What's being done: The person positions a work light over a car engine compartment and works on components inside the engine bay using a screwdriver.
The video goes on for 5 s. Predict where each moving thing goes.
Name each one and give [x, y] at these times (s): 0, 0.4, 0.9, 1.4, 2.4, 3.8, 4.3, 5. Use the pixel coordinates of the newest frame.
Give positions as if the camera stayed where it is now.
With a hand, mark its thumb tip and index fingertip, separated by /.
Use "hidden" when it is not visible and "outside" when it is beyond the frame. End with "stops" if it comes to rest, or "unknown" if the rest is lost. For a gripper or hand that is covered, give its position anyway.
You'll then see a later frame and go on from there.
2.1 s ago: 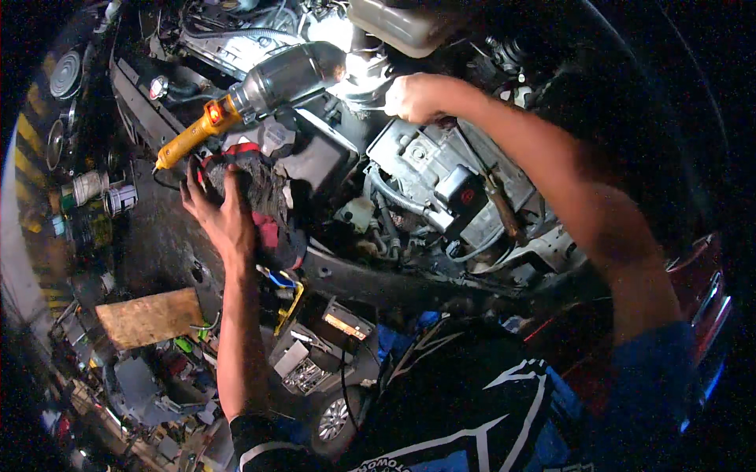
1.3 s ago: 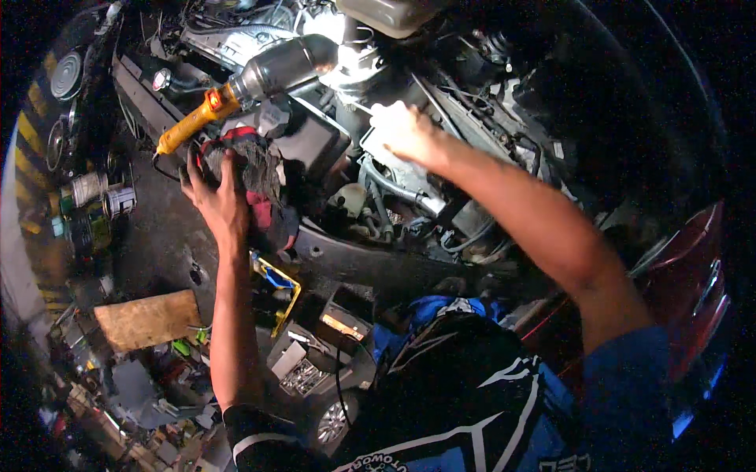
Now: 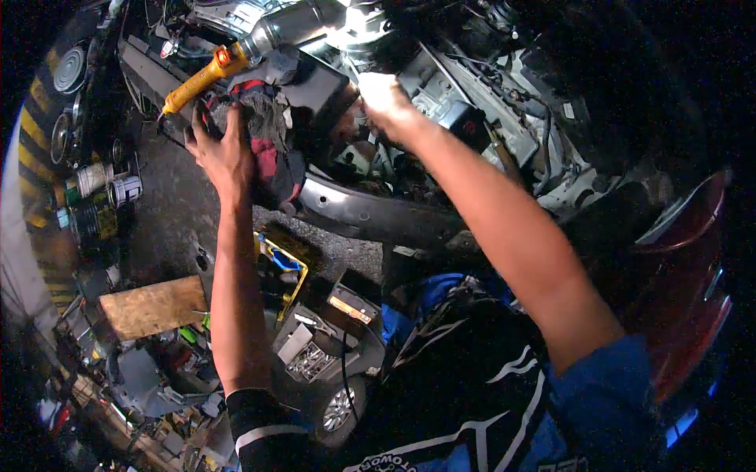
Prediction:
slim silver wrench: [357, 76] [352, 80] [388, 78] [390, 60] [385, 67] [376, 79] [385, 69] [394, 73]
left hand: [232, 121]/[209, 105] [226, 127]/[203, 114] [240, 115]/[204, 108] [235, 125]/[199, 120] [234, 127]/[200, 121] [230, 130]/[197, 123] [228, 137]/[194, 131] [232, 129]/[199, 122]
right hand: [355, 93]/[354, 95] [358, 107]/[356, 112] [390, 92]/[393, 96] [394, 58]/[410, 53] [390, 67]/[405, 58] [382, 84]/[388, 84] [394, 70]/[411, 75] [407, 76]/[410, 84]

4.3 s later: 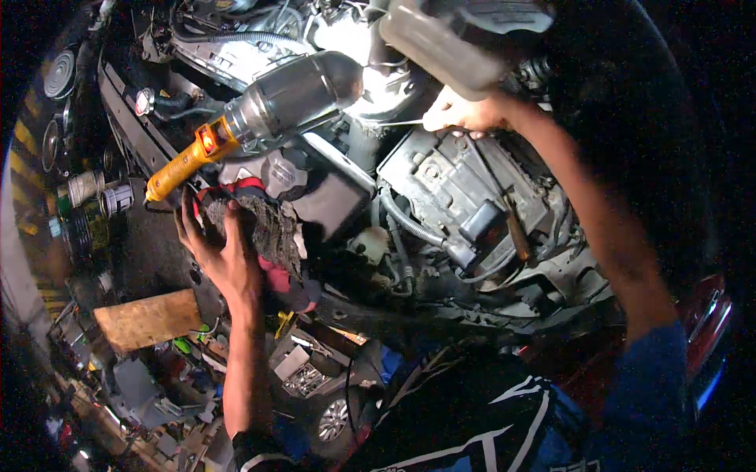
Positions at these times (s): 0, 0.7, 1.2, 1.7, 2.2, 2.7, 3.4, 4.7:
work light with yellow handle and metal shade: [248, 120] [248, 120] [248, 120] [248, 120] [248, 120] [248, 120] [248, 120] [261, 99]
slim silver wrench: [415, 123] [425, 128] [407, 135] [408, 127] [389, 134] [408, 137] [419, 137] [439, 128]
left hand: [232, 208]/[191, 195] [236, 197]/[196, 183] [233, 196]/[193, 183] [235, 195]/[193, 181] [231, 197]/[190, 185] [236, 188]/[197, 174] [232, 196]/[191, 180] [220, 138]/[218, 105]
right hand: [427, 128]/[443, 133] [439, 135]/[440, 141] [421, 153]/[424, 151] [413, 134]/[433, 148] [400, 158]/[405, 153] [419, 156]/[421, 152] [425, 154]/[433, 147] [436, 153]/[440, 151]

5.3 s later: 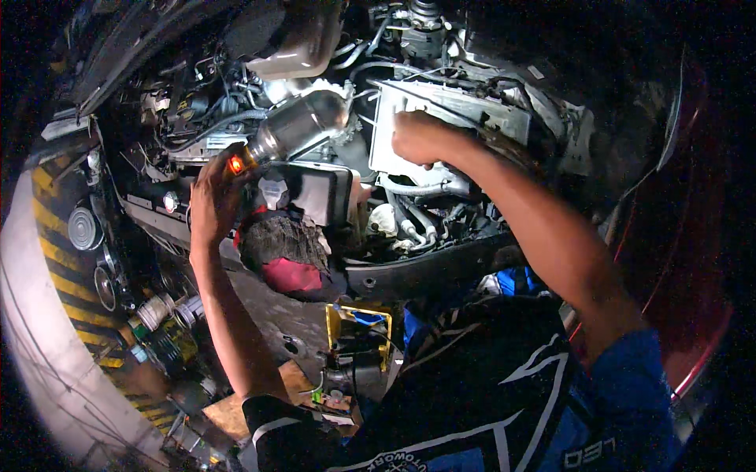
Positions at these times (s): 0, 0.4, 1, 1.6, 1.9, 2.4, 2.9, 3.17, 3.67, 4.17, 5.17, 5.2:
slim silver wrench: [385, 127] [380, 132] [379, 129] [384, 123] [386, 120] [377, 125] [383, 119] [384, 121] [374, 118] [371, 122] [375, 111] [373, 113]
left hand: [244, 178]/[238, 149] [244, 200]/[224, 165] [264, 227]/[247, 208] [268, 228]/[250, 209] [264, 217]/[248, 199] [255, 222]/[240, 207] [257, 223]/[244, 207] [258, 224]/[246, 209] [262, 221]/[246, 205] [265, 225]/[250, 208] [260, 216]/[246, 199] [260, 216]/[246, 200]
right hand: [401, 144]/[413, 152] [386, 139]/[386, 148] [388, 131]/[388, 137] [370, 147]/[378, 152] [396, 131]/[393, 133] [379, 121]/[381, 136] [389, 115]/[393, 128] [392, 115]/[394, 126] [377, 115]/[383, 126] [400, 145]/[407, 141] [389, 123]/[383, 113] [386, 123]/[381, 113]

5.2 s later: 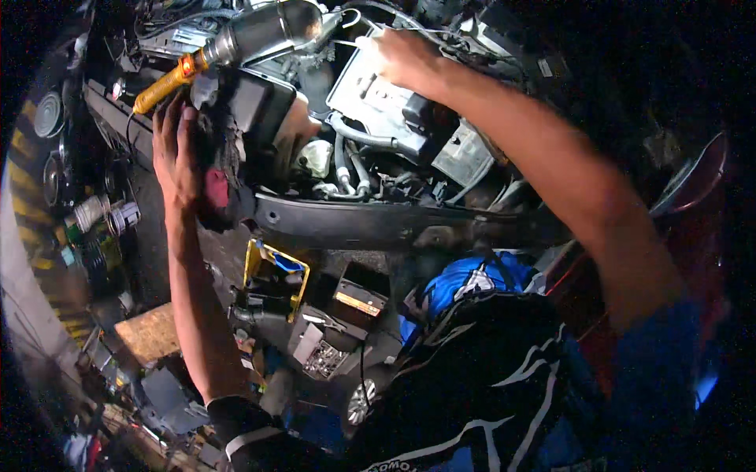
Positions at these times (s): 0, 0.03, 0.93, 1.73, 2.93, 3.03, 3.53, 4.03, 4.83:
slim silver wrench: [356, 45] [353, 47] [363, 37] [358, 38] [344, 35] [343, 35] [330, 43] [348, 41] [375, 36]
left hand: [188, 116]/[184, 97] [188, 116]/[184, 98] [212, 99]/[185, 85] [209, 109]/[179, 98] [214, 104]/[187, 90] [215, 102]/[182, 91] [219, 104]/[182, 95] stops
right hand: [366, 62]/[364, 50] [362, 61]/[361, 49] [368, 48]/[370, 44] [372, 42]/[367, 42] [356, 31]/[367, 23] [353, 25]/[357, 16] [355, 52]/[358, 51] [370, 46]/[376, 42] [393, 46]/[389, 43]

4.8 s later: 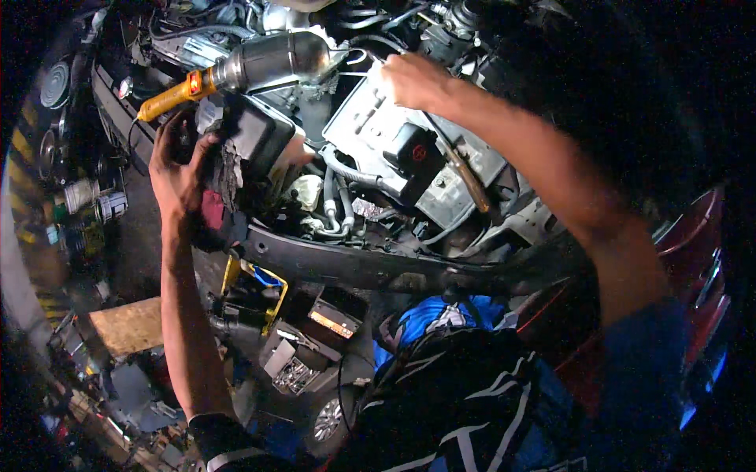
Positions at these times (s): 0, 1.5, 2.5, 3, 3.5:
slim silver wrench: [371, 74] [364, 72] [358, 61] [350, 63] [356, 53]
left hand: [213, 135]/[187, 114] [194, 131]/[171, 118] [336, 192]/[325, 204] [331, 192]/[320, 204] [339, 191]/[329, 201]
right hand: [388, 86]/[384, 82] [377, 81]/[376, 78] [375, 70]/[375, 63] [367, 68]/[368, 64] [365, 56]/[369, 48]

